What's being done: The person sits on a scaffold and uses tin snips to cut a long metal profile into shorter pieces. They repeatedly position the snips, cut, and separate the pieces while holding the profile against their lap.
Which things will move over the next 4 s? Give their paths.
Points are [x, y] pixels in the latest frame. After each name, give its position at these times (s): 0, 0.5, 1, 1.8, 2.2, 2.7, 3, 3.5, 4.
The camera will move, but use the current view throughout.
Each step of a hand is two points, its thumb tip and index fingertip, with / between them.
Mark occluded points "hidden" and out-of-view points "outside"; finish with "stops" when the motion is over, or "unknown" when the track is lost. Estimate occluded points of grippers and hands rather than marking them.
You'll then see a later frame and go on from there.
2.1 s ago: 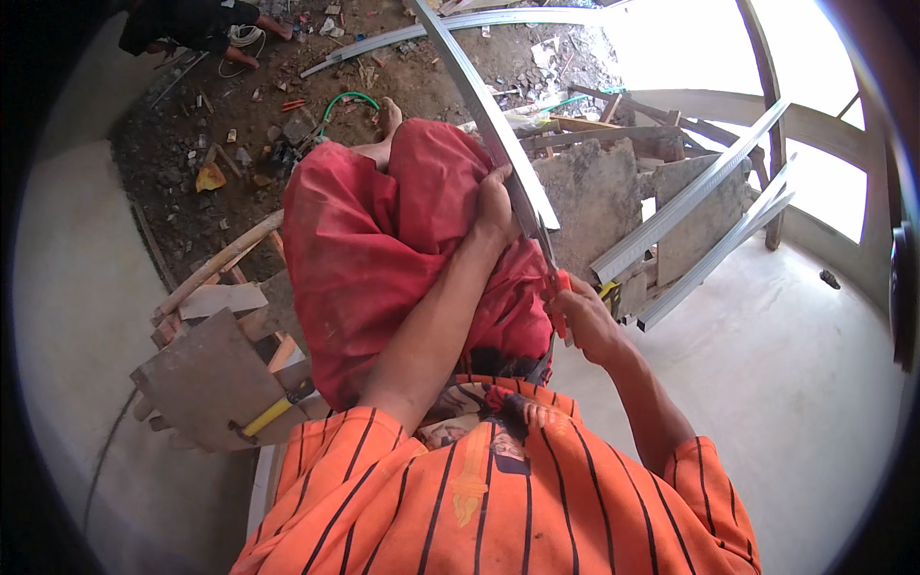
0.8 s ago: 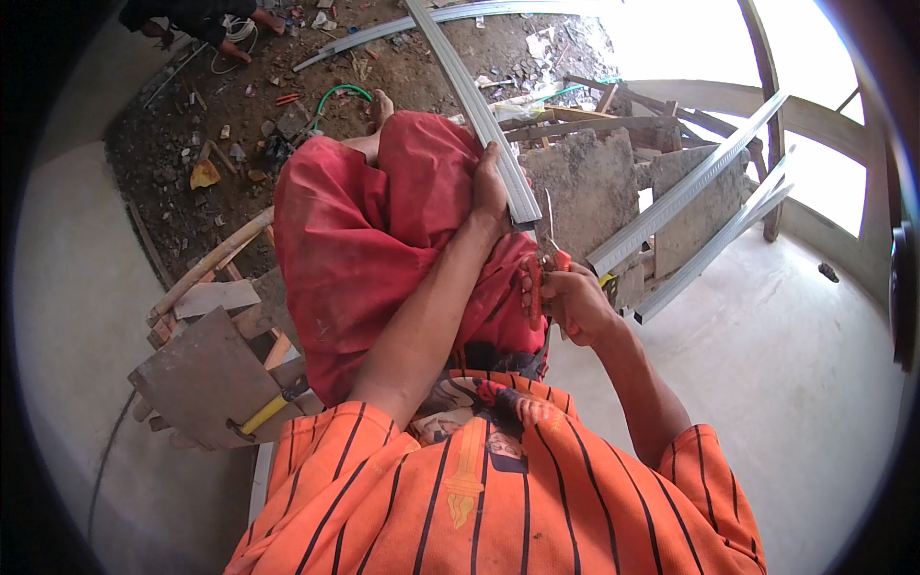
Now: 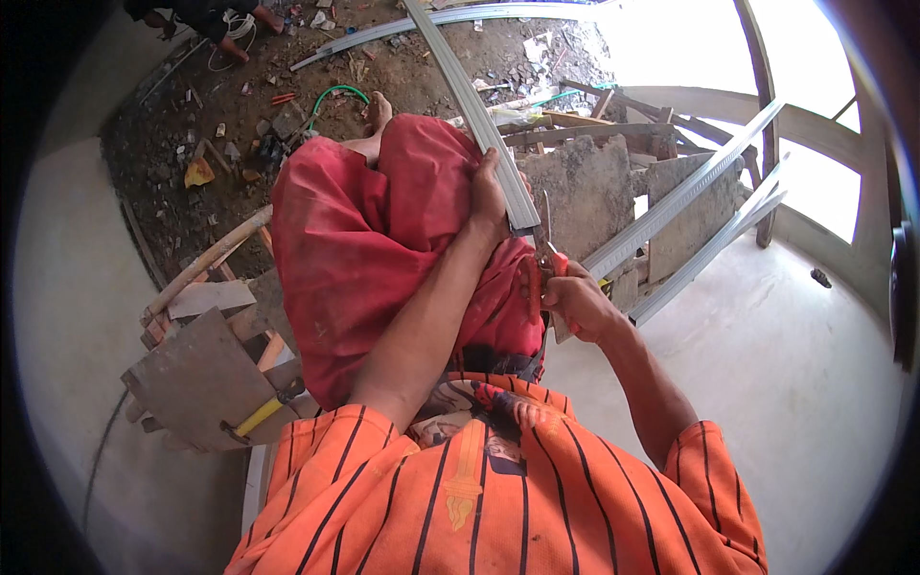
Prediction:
red-handled tin snips: [548, 259] [545, 261] [543, 258] [534, 255] [531, 252] [541, 266] [546, 269] [558, 297] [552, 271]
right hand: [548, 296]/[528, 276] [543, 296]/[524, 271] [546, 288]/[524, 267] [538, 282]/[508, 253] [536, 276]/[503, 248] [541, 290]/[524, 266] [551, 291]/[535, 272] [563, 336]/[547, 292] [548, 302]/[537, 277]

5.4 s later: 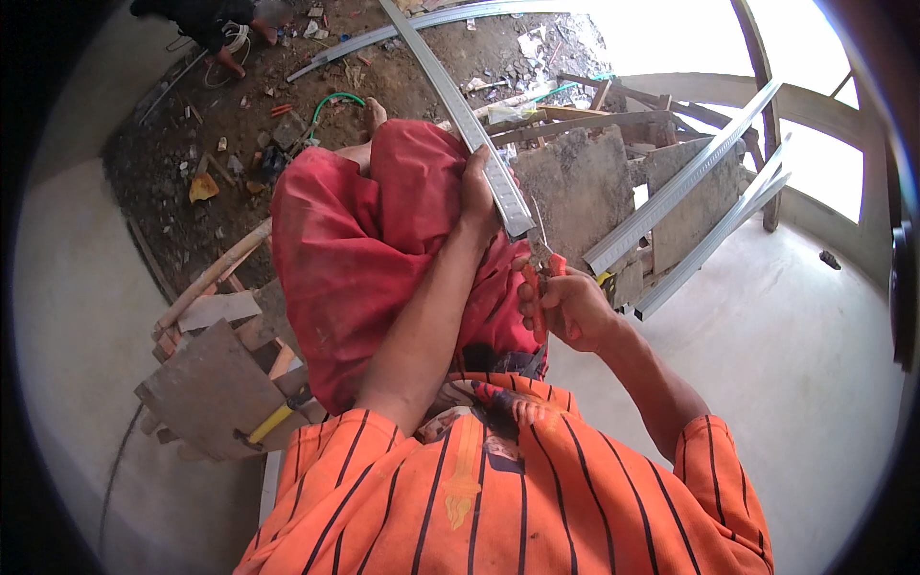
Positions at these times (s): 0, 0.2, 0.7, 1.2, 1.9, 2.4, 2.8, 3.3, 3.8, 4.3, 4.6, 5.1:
long silver metal profile: [459, 108] [458, 107] [443, 90] [416, 81] [349, 108] [359, 114] [359, 114] [360, 121] [349, 98] [370, 102] [375, 104] [379, 109]
red-handled tin snips: [543, 264] [544, 263] [542, 257] [559, 330] [466, 210] [460, 218] [444, 229] [449, 213] [487, 201] [475, 238] [473, 234] [473, 246]
left hand: [483, 145]/[499, 154] [480, 143]/[501, 158] [477, 142]/[499, 157] [445, 101]/[458, 108] [370, 145]/[379, 146] [385, 152]/[392, 152] [390, 162]/[395, 160] [389, 168]/[394, 170] [352, 117]/[378, 121] [371, 124]/[396, 125] [380, 125]/[401, 125] [389, 136]/[412, 128]
right hand: [548, 299]/[516, 265] [555, 297]/[520, 260] [547, 282]/[519, 257] [572, 372]/[531, 318] [499, 237]/[483, 189] [492, 245]/[476, 197] [480, 248]/[454, 209] [489, 240]/[463, 223] [507, 242]/[509, 176] [489, 269]/[509, 219] [482, 271]/[499, 226] [478, 279]/[492, 232]

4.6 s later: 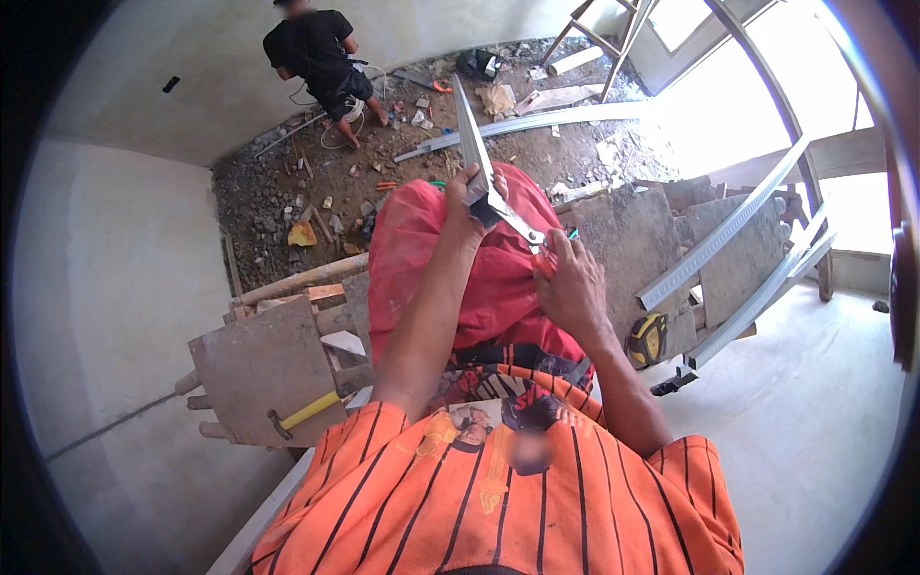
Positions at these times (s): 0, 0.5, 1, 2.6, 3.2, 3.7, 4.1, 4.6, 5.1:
long silver metal profile: [473, 147] [475, 152] [489, 149] [464, 158] [470, 160] [464, 157] [448, 137] [441, 134] [452, 129]
red-handled tin snips: [535, 240] [534, 250] [555, 258] [547, 226] [540, 234] [539, 219] [560, 192] [536, 191] [497, 200]
left hand: [475, 163]/[490, 165] [481, 173]/[497, 171] [493, 170]/[509, 173] [470, 178]/[485, 182] [480, 184]/[490, 186] [471, 181]/[481, 183] [444, 155]/[463, 158] [432, 149]/[455, 146] [440, 145]/[463, 143]
right hand: [540, 274]/[554, 235] [536, 278]/[550, 242] [552, 288]/[564, 247] [563, 241]/[553, 197] [557, 249]/[542, 219] [554, 237]/[538, 222] [541, 201]/[540, 201] [527, 187]/[523, 189] [515, 188]/[514, 183]

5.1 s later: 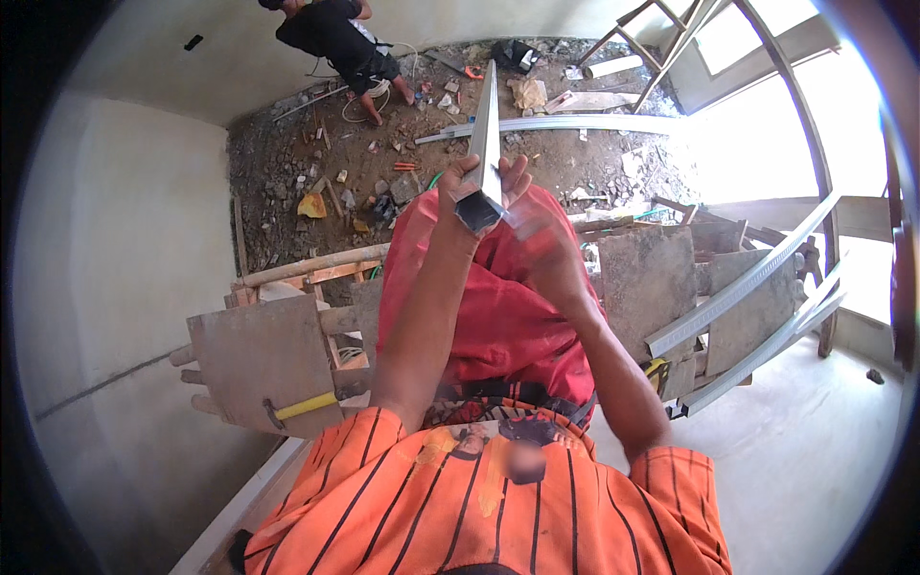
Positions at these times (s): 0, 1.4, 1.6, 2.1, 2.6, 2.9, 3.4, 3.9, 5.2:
long silver metal profile: [486, 141] [565, 160] [570, 158] [535, 112] [491, 112] [521, 148] [552, 148] [595, 123] [618, 125]
red-handled tin snips: [523, 227] [626, 314] [621, 297] [601, 268] [597, 258] [620, 249] [622, 184] [657, 171] [716, 236]
left hand: [470, 157]/[496, 158] [587, 196]/[600, 204] [582, 182]/[598, 189] [522, 109]/[559, 122] [500, 110]/[511, 114] [533, 141]/[540, 153] [566, 110]/[570, 122] [599, 88]/[614, 99] [680, 139]/[679, 143]
right hand: [545, 218]/[545, 211] [618, 340]/[643, 324] [614, 316]/[635, 300] [580, 287]/[602, 262] [591, 285]/[607, 249] [616, 266]/[640, 235] [627, 198]/[650, 169] [650, 181]/[681, 155] [707, 254]/[731, 239]

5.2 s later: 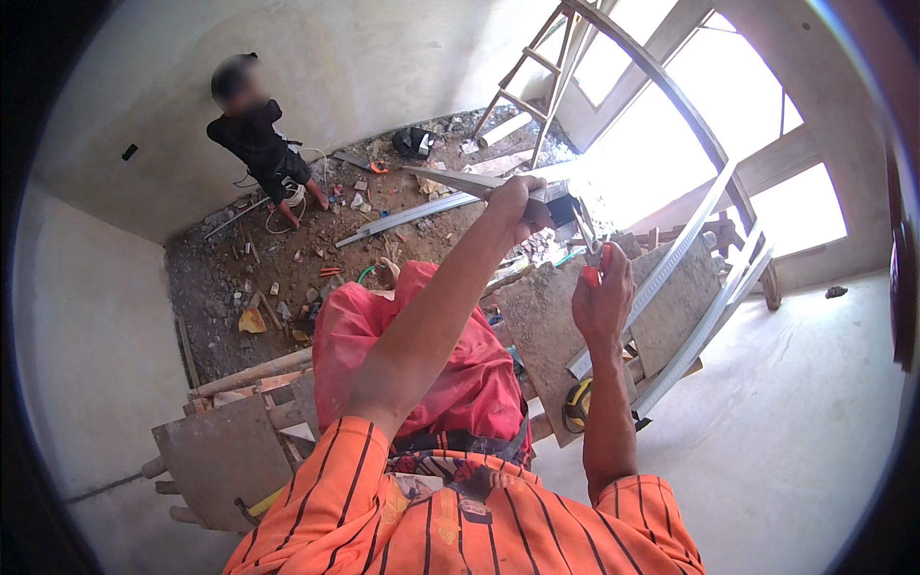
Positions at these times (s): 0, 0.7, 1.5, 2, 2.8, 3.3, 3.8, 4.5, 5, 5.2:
long silver metal profile: [484, 187] [485, 191] [494, 206] [497, 212] [492, 212] [468, 209] [468, 209] [479, 226] [473, 256] [472, 258]
red-handled tin snips: [592, 250] [593, 250] [620, 277] [622, 280] [616, 277] [521, 239] [522, 235] [529, 293] [529, 332] [528, 336]
left hand: [540, 179]/[544, 183] [541, 189]/[541, 194] [550, 212]/[551, 216] [555, 220]/[532, 220] [539, 218]/[538, 219] [473, 174]/[485, 183] [472, 178]/[486, 188] [473, 217]/[494, 224] [478, 265]/[483, 263] [474, 268]/[481, 265]
right hand: [590, 269]/[607, 246] [591, 261]/[601, 244] [623, 295]/[637, 273] [627, 297]/[633, 278] [600, 288]/[613, 268] [515, 253]/[534, 219] [520, 254]/[539, 219] [523, 313]/[535, 279] [533, 359]/[537, 321] [530, 366]/[530, 327]

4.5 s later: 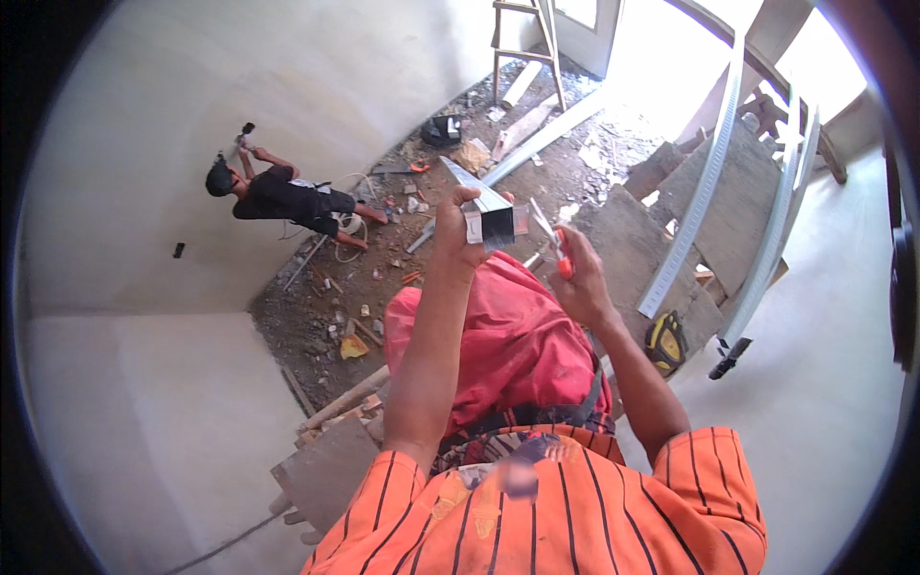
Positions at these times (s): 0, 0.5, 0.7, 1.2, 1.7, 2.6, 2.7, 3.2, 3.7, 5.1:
long silver metal profile: [482, 197] [493, 226] [493, 229] [490, 232] [488, 236] [458, 223] [459, 224] [462, 229] [461, 229] [455, 207]
red-handled tin snips: [556, 246] [571, 286] [571, 290] [567, 298] [571, 298] [502, 265] [504, 268] [510, 275] [513, 278] [543, 250]
left hand: [470, 192]/[497, 189] [497, 235]/[508, 229] [495, 239]/[507, 232] [493, 244]/[505, 234] [494, 249]/[503, 242] [440, 232]/[470, 218] [441, 234]/[468, 222] [446, 242]/[474, 231] [448, 241]/[476, 232] [434, 208]/[462, 202]
right hand: [558, 268]/[557, 229] [584, 313]/[575, 272] [581, 321]/[570, 280] [578, 334]/[557, 289] [583, 324]/[565, 294] [508, 291]/[502, 246] [513, 293]/[504, 248] [522, 302]/[506, 255] [526, 304]/[510, 267] [542, 269]/[549, 229]

